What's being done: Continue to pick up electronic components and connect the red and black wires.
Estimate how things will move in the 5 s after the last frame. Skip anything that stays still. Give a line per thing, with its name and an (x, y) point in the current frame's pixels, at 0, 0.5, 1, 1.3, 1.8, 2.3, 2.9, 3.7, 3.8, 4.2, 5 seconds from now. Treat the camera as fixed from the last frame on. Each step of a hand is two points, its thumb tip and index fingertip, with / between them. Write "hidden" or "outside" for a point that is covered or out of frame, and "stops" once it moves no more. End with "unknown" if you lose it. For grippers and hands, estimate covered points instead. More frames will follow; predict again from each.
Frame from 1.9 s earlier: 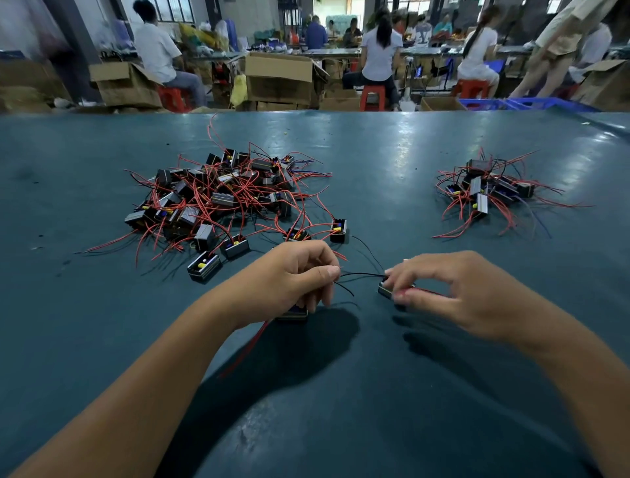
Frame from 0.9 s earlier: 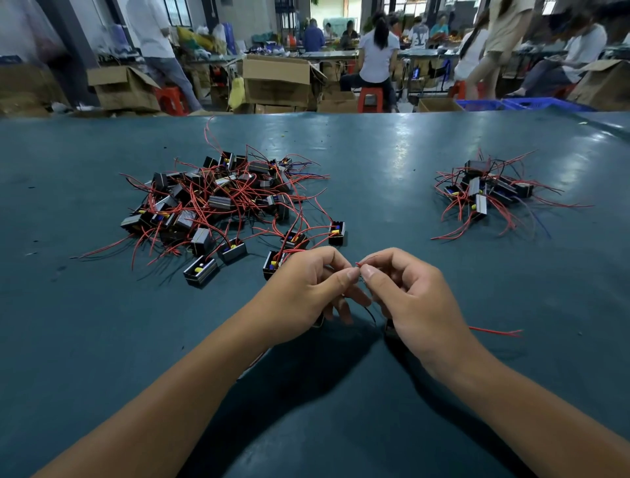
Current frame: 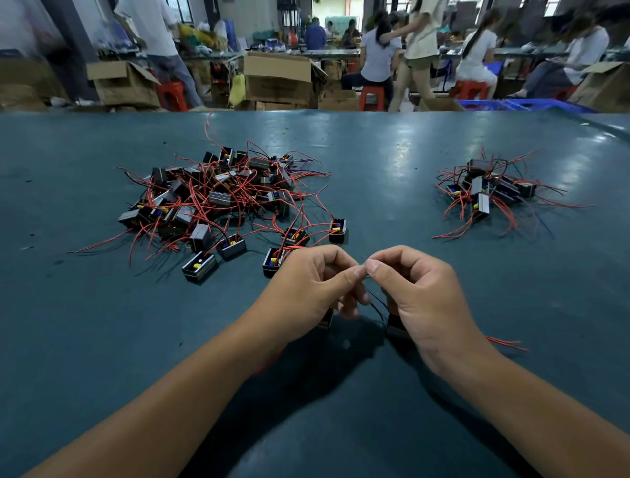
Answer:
left hand: (365, 269)/(360, 279) (365, 280)/(363, 283) (362, 269)/(362, 276) (362, 269)/(356, 274) (363, 278)/(358, 278) (370, 281)/(362, 282) (360, 260)/(353, 278) (359, 269)/(352, 270) (362, 272)/(352, 281) (347, 257)/(349, 275) (362, 272)/(353, 274)
right hand: (366, 260)/(367, 269) (365, 266)/(366, 273) (370, 259)/(369, 267) (366, 261)/(367, 268) (366, 265)/(367, 270) (371, 263)/(371, 271) (359, 273)/(364, 280) (361, 277)/(365, 284) stops

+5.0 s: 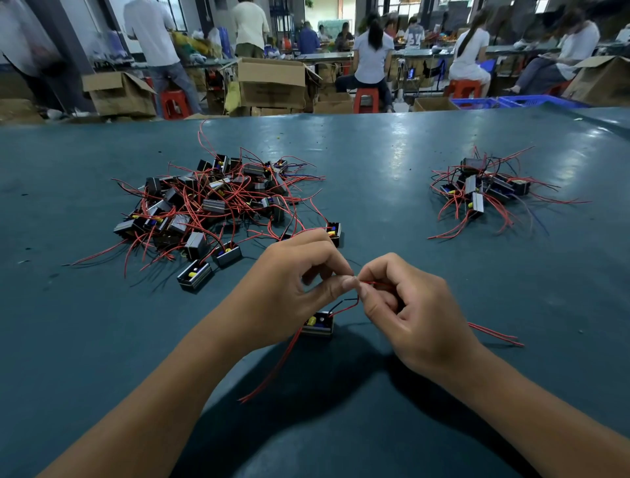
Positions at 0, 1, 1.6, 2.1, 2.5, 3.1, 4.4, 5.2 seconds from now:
black electronic component with red and black wires: (318, 323) (330, 329) (330, 328) (329, 324) (327, 320) (332, 326) (334, 325) (324, 324)
black electronic component with red and black wires: hidden (400, 344) (412, 341) (411, 341) (411, 336) (399, 340) (396, 339) hidden
left hand: (354, 277)/(346, 279) (362, 307)/(364, 302) (345, 281)/(343, 294) (344, 265)/(337, 286) (340, 262)/(340, 270) (342, 258)/(341, 267) (359, 270)/(365, 270) (346, 266)/(340, 287)
right hand: (358, 284)/(362, 290) (365, 283)/(373, 294) (382, 272)/(393, 282) (357, 287)/(368, 285) (366, 270)/(360, 276) (364, 268)/(361, 269) (365, 259)/(365, 268) (353, 283)/(357, 289)

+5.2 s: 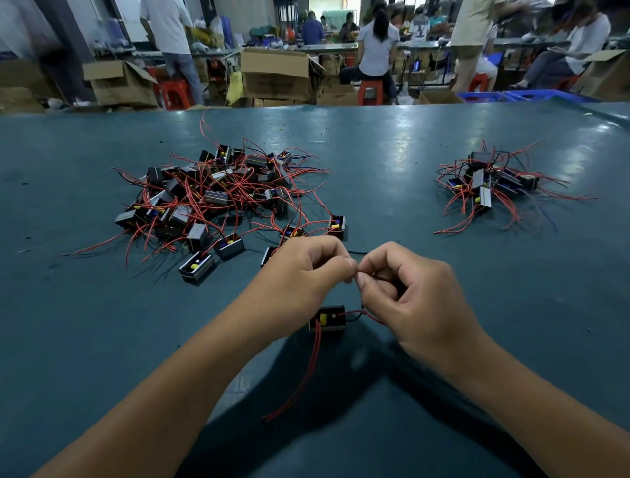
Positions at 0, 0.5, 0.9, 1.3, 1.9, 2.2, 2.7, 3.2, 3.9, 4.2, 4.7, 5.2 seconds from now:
left hand: (351, 260)/(345, 281) (359, 282)/(359, 270) (360, 284)/(349, 281) (359, 275)/(351, 281) (346, 280)/(338, 299) (349, 266)/(351, 276) (356, 279)/(358, 275) (364, 267)/(366, 264) (367, 265)/(362, 269) (365, 272)/(362, 282) (354, 270)/(368, 268) (351, 258)/(367, 253)
right hand: (359, 277)/(363, 283) (365, 280)/(371, 286) (358, 292)/(365, 295) (361, 288)/(368, 294) (359, 286)/(360, 289) (368, 278)/(373, 285) (367, 280)/(371, 287) (375, 268)/(373, 272) (375, 271)/(375, 275) (368, 278)/(372, 286) (376, 265)/(380, 275) (379, 262)/(385, 273)

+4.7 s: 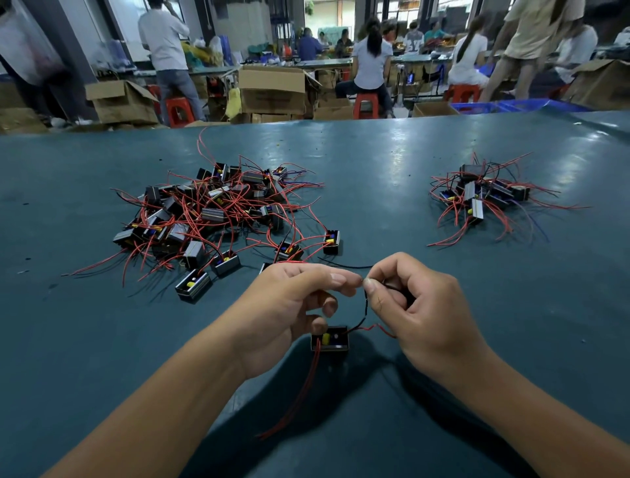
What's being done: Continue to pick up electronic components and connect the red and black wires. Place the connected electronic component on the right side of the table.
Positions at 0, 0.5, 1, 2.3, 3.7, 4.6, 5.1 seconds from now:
black electronic component with red and black wires: (331, 339) (335, 335) (333, 334) (342, 333) (364, 290) (419, 264) (476, 174)
black electronic component with red and black wires: hidden hidden hidden (418, 324) (374, 306) (427, 276) (483, 185)
left hand: (345, 287)/(359, 285) (341, 276)/(358, 271) (341, 276)/(360, 268) (366, 285)/(355, 282) (376, 306)/(346, 298) (351, 288)/(341, 293) (341, 282)/(336, 289)
right hand: (367, 282)/(371, 292) (370, 279)/(376, 289) (368, 280)/(374, 291) (379, 275)/(387, 278) (362, 280)/(370, 296) (411, 253)/(417, 272) (489, 163)/(495, 183)

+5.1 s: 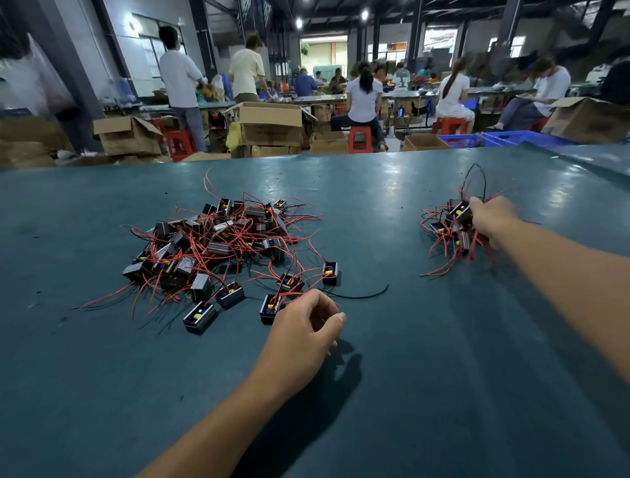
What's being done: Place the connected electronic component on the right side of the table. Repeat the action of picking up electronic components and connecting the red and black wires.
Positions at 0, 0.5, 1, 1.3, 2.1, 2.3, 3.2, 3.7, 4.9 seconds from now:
black electronic component with red and black wires: (460, 212) (450, 222) stops
black electronic component with red and black wires: (331, 273) (331, 273) (334, 272) (362, 271) (393, 338) (388, 348) (367, 352) (371, 350) (383, 346)
black electronic component with red and black wires: (271, 309) (270, 305) (269, 302) (261, 299) hidden hidden (236, 307) stops
black electronic component with red and black wires: (290, 285) (290, 285) (290, 285) (310, 279) stops
left hand: (340, 313)/(335, 319) (297, 289)/(289, 286) (282, 295)/(277, 288) (263, 295)/(261, 284) (292, 283)/(302, 273) (294, 282)/(301, 276) (346, 355)/(345, 360) (349, 364)/(346, 362) (314, 323)/(307, 334)
right hand: (472, 199)/(480, 217) (413, 218)/(408, 224) (342, 274)/(328, 265) (358, 277)/(357, 264) (381, 338)/(386, 327) (372, 353)/(366, 347) (359, 353)/(358, 340) (359, 353)/(360, 341) (374, 346)/(372, 339)

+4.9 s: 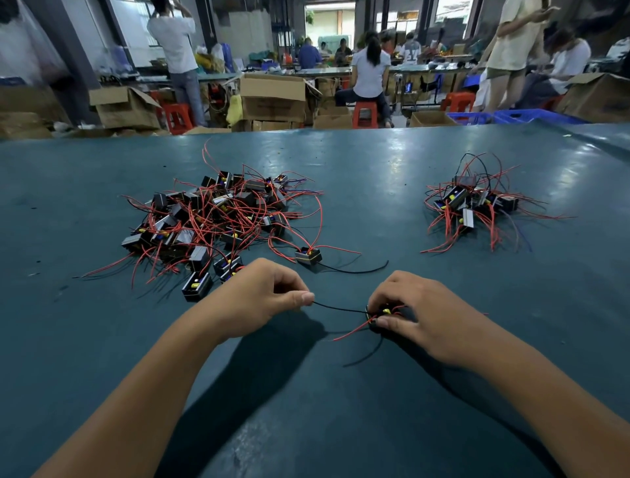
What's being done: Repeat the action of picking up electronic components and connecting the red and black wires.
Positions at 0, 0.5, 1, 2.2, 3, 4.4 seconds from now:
left hand: (312, 295)/(306, 306) (310, 292)/(300, 307) (306, 275)/(305, 295) (334, 317)/(321, 323) (293, 279)/(293, 286) (206, 279)/(179, 295)
right hand: (372, 319)/(370, 312) (372, 318)/(370, 311) (372, 318)/(370, 311) (380, 316)/(380, 302) (358, 303)/(352, 289) (356, 312)/(353, 299)

